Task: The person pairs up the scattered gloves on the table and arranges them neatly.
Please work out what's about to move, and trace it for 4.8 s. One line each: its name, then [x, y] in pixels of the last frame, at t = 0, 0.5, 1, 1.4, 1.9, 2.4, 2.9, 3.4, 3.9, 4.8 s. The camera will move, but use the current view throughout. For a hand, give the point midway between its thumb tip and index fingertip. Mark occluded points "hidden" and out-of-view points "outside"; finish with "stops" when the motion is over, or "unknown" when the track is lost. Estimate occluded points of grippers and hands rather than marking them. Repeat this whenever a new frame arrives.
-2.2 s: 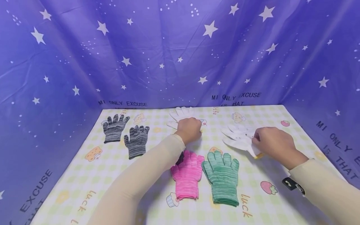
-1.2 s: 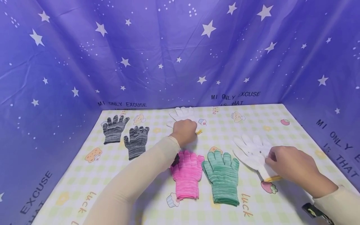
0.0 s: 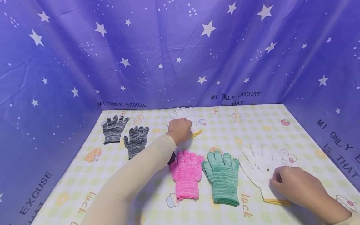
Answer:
white glove with yellow cuff: [186, 119] [186, 119] [186, 119] [185, 118] [186, 119] [188, 121] [186, 122] [186, 122] [187, 122] [202, 124]
left hand: [193, 131] [193, 131] [193, 131] [196, 130] [195, 131] [188, 130] [171, 129] [160, 132] [162, 134] [183, 131]
right hand: [278, 184] [278, 184] [274, 171] [273, 171] [248, 155] [216, 135] [206, 129] [201, 129] [203, 127] [218, 125]

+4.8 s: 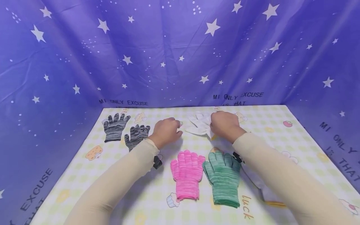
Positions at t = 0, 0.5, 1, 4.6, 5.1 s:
white glove with yellow cuff: [203, 124] [223, 125] [243, 128] hidden [325, 169]
left hand: [184, 130] [195, 130] [202, 134] [238, 175] [248, 174]
right hand: [220, 125] [241, 125] [263, 126] unknown

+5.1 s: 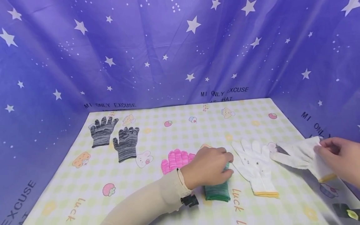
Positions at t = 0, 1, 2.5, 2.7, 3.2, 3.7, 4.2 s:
white glove with yellow cuff: [307, 156] [278, 144] [261, 163] [262, 165] [259, 168] stops
left hand: [236, 167] [237, 162] [233, 161] [235, 165] [234, 168] [232, 167] [242, 156]
right hand: [326, 147] [293, 134] [277, 159] [278, 164] [278, 171] [280, 162] [277, 157]

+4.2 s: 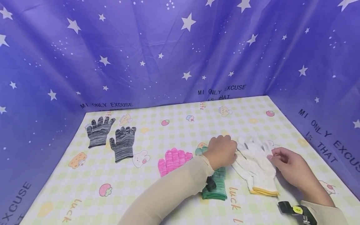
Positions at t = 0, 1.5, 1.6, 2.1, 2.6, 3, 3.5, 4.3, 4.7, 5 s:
white glove with yellow cuff: [256, 166] [254, 165] [254, 165] [252, 165] [254, 165] [256, 167] [258, 168] [244, 167] stops
left hand: [239, 155] [243, 149] [243, 149] [239, 149] [248, 152] [252, 164] [254, 176] [249, 188] [219, 178] [199, 167]
right hand: [274, 155] [258, 145] [257, 145] [254, 141] [260, 142] [263, 145] [260, 164] [259, 160] [239, 150] [220, 147]

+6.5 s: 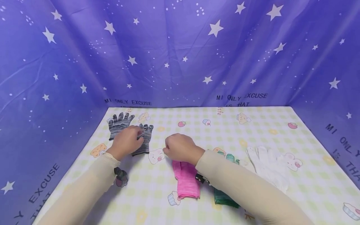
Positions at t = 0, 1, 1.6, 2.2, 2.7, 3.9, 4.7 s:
black and grey striped glove: [144, 140] [144, 140] [140, 139] [140, 139] [143, 140] [147, 150] [151, 161]
left hand: [145, 137] [123, 129] [114, 131] [110, 134] [112, 133] [110, 134] [117, 135]
right hand: [173, 151] [152, 149] [150, 151] [150, 151] [154, 152] [156, 158] [160, 169]

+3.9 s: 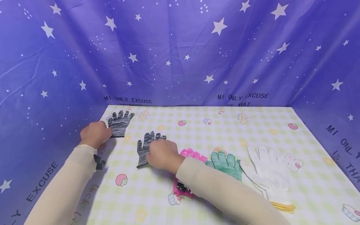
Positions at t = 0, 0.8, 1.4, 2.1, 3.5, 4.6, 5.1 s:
black and grey striped glove: [148, 149] [151, 161] [154, 167] [155, 171] stops
black and grey striped glove: [119, 124] [119, 124] [119, 124] [119, 124] [120, 124] [121, 127] [122, 132]
left hand: [110, 132] [117, 133] [118, 138] [118, 142] [112, 132] [114, 133] [114, 137]
right hand: [156, 158] [161, 169] [163, 176] [167, 183] [166, 184] [168, 181] [168, 182]

